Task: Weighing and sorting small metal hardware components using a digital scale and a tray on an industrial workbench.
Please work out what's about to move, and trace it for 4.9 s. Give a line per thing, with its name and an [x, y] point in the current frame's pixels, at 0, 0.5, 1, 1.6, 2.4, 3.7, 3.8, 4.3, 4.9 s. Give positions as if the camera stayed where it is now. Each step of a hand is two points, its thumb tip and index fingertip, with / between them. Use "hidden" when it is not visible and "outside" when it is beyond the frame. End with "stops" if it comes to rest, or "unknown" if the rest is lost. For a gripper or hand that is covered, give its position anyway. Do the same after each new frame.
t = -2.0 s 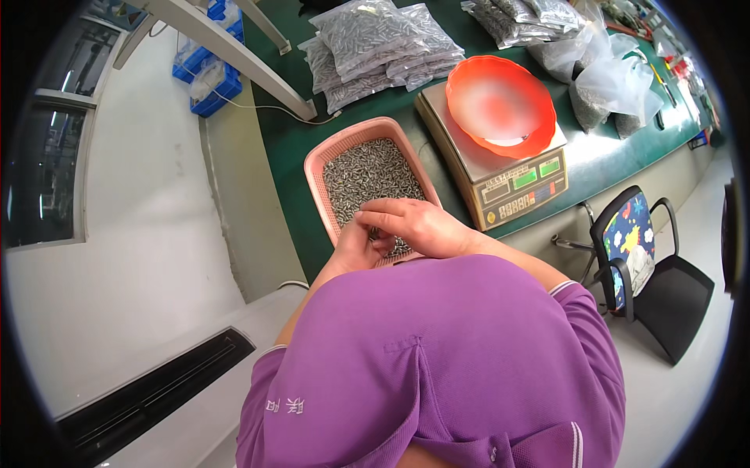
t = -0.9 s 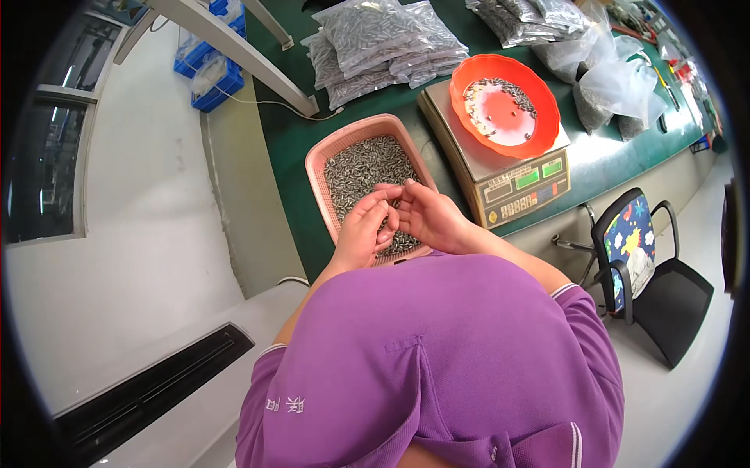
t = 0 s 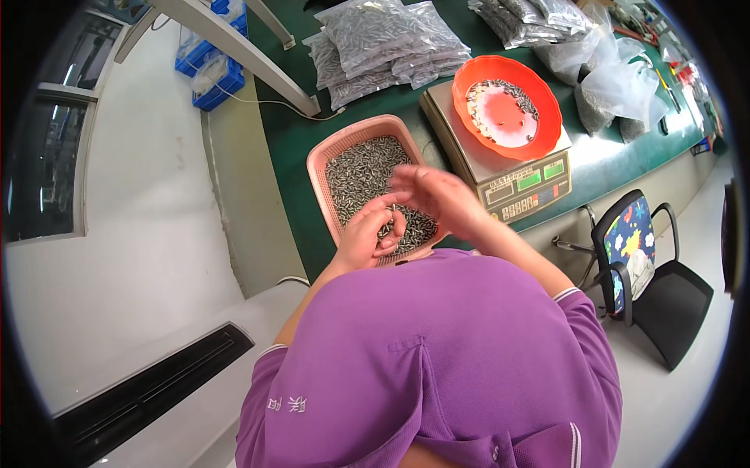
left hand: [389, 213]/[406, 197] [386, 213]/[399, 194] [379, 209]/[394, 204] [380, 202]/[398, 198] [391, 204]/[407, 200] [393, 208]/[408, 198] [389, 206]/[404, 194] [373, 206]/[385, 207] [388, 203]/[401, 197]
right hand: [423, 168]/[400, 172] [413, 189]/[396, 183] [486, 115]/[484, 99] [412, 185]/[392, 185] [416, 180]/[389, 187] [410, 184]/[380, 194] [410, 187]/[384, 190] [502, 113]/[493, 90] [411, 189]/[389, 190]

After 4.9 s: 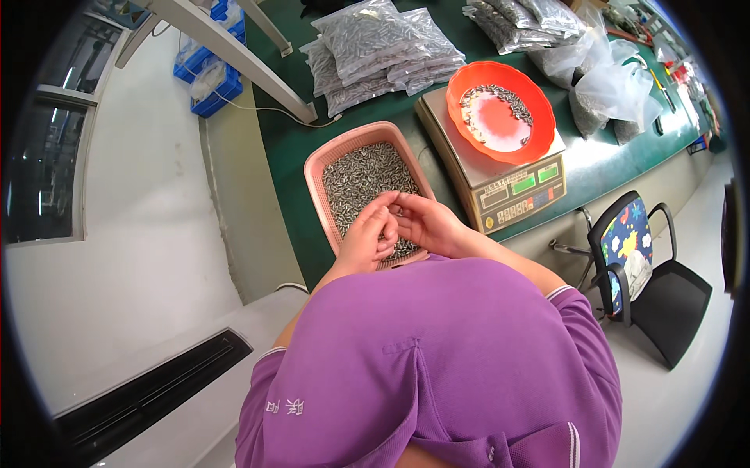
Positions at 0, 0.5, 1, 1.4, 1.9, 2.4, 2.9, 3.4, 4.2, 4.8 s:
handful of small metal pins: [383, 232] [371, 233] [383, 227] [386, 236] [399, 237] [374, 232] [364, 234] [373, 236] [388, 236] [397, 231]
left hand: [383, 208]/[397, 202] [368, 220]/[373, 216] [378, 203]/[392, 206] [380, 210]/[395, 207] [396, 214]/[409, 197] [371, 226]/[382, 210] [363, 212]/[382, 209] [371, 211]/[389, 203] [386, 215]/[402, 208] [391, 219]/[405, 208]
right hand: [406, 194]/[385, 195] [506, 110]/[500, 98] [399, 188]/[373, 199] [400, 194]/[375, 206] [420, 189]/[392, 196] [477, 126]/[467, 112] [396, 189]/[370, 193] [399, 198]/[370, 203] [415, 188]/[385, 193] [479, 139]/[468, 125]

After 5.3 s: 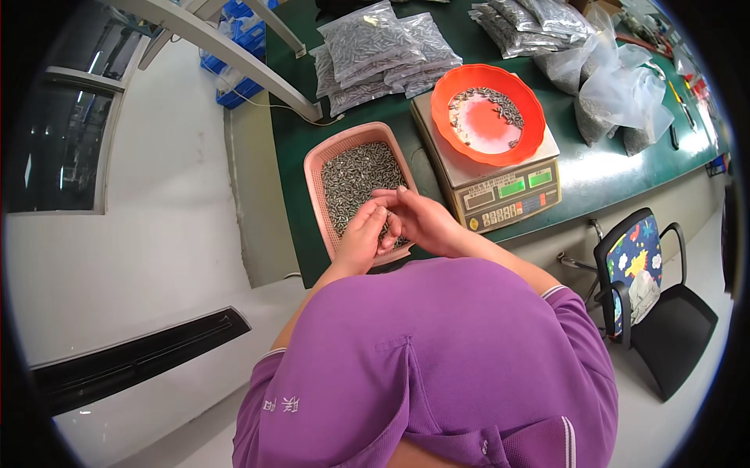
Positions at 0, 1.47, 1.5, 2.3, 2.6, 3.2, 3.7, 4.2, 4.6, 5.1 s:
handful of small metal pins: [384, 229] [377, 235] [374, 235] [367, 228] [366, 232] [367, 233] [374, 230] [371, 225] [383, 234] [368, 229]
left hand: [382, 208]/[398, 202] [378, 215]/[386, 191] [374, 214]/[384, 191] [365, 216]/[373, 209] [366, 221]/[372, 213] [364, 211]/[377, 213] [369, 204]/[385, 207] [370, 215]/[383, 204] [385, 221]/[396, 202] [365, 212]/[375, 204]
right hand: [404, 188]/[377, 194] [399, 184]/[369, 194] [400, 182]/[374, 188] [464, 126]/[444, 104] [476, 120]/[464, 88] [473, 127]/[458, 107] [402, 182]/[378, 185] [457, 124]/[451, 107] [401, 185]/[371, 195] [478, 108]/[475, 96]

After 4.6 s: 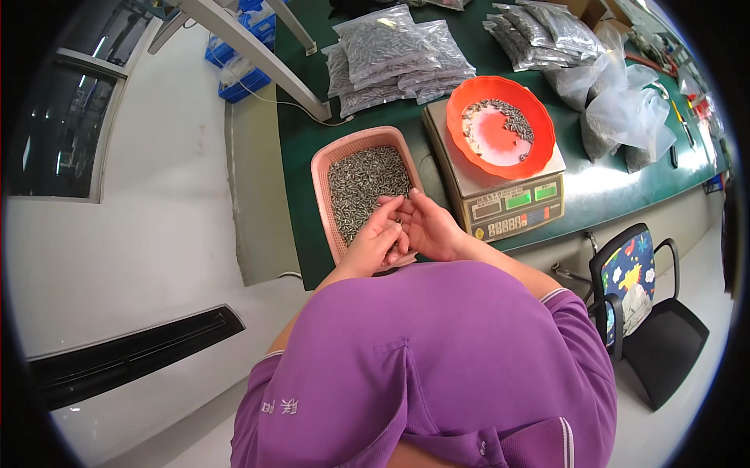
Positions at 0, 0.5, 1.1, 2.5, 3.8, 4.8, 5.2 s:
handful of small metal pins: [393, 240] [377, 234] [391, 241] [388, 240] [384, 236] hidden hidden
left hand: [396, 227]/[407, 209] [375, 217]/[386, 209] [393, 217]/[406, 213] [390, 210]/[404, 206] [387, 217]/[399, 204] [365, 218]/[367, 204] [359, 222]/[361, 215]
right hand: [413, 192]/[382, 200] [495, 121]/[492, 109] [410, 194]/[382, 202] [413, 191]/[384, 199] [408, 194]/[401, 213] [409, 212]/[395, 205] [500, 128]/[493, 111]

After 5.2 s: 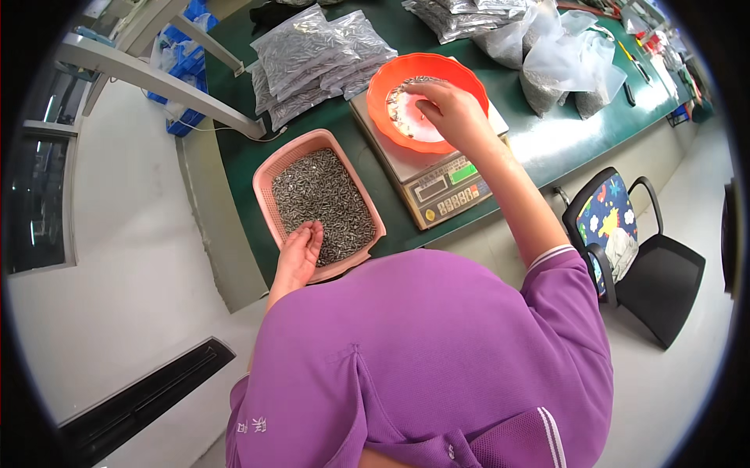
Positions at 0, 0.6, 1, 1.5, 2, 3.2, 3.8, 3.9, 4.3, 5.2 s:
left hand: [309, 231]/[310, 224] [318, 224]/[317, 213] [311, 229]/[312, 218] [327, 238]/[328, 223] [333, 239]/[331, 227] [327, 240]/[328, 230] stops
right hand: [421, 105]/[411, 90] [462, 234]/[457, 226] [464, 242]/[457, 235] [478, 232]/[472, 215] [460, 237]/[450, 213] [475, 232]/[474, 205] [473, 228]/[472, 202] [473, 228]/[472, 202] [477, 227]/[475, 202] [482, 222]/[482, 199]

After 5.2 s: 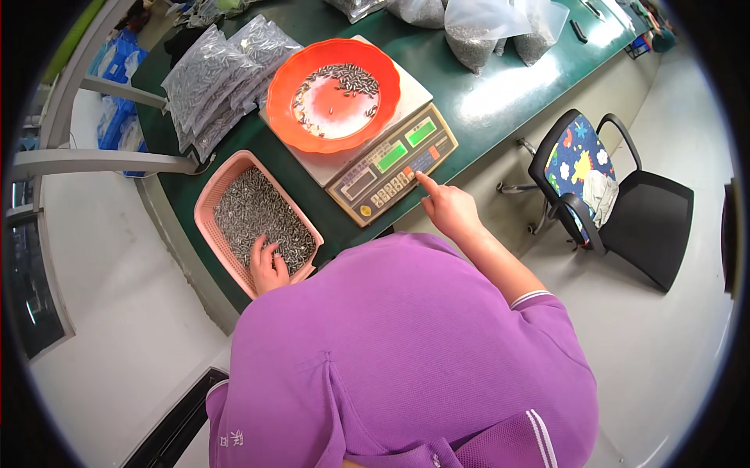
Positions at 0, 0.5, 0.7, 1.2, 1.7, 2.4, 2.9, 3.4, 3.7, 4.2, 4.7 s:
left hand: [274, 255]/[274, 246] [279, 252]/[274, 243] [283, 253]/[276, 244] [269, 256]/[254, 240] [275, 254]/[264, 239] [272, 255]/[261, 239] [280, 260]/[273, 243] [287, 263]/[282, 260] [281, 259]/[277, 256] [271, 260]/[260, 240] [281, 264]/[278, 255]
right hand: [428, 201]/[423, 176] [389, 229]/[387, 226] [350, 239]/[340, 233] [303, 245]/[285, 242] [292, 244]/[287, 238] [295, 197]/[279, 206] unknown

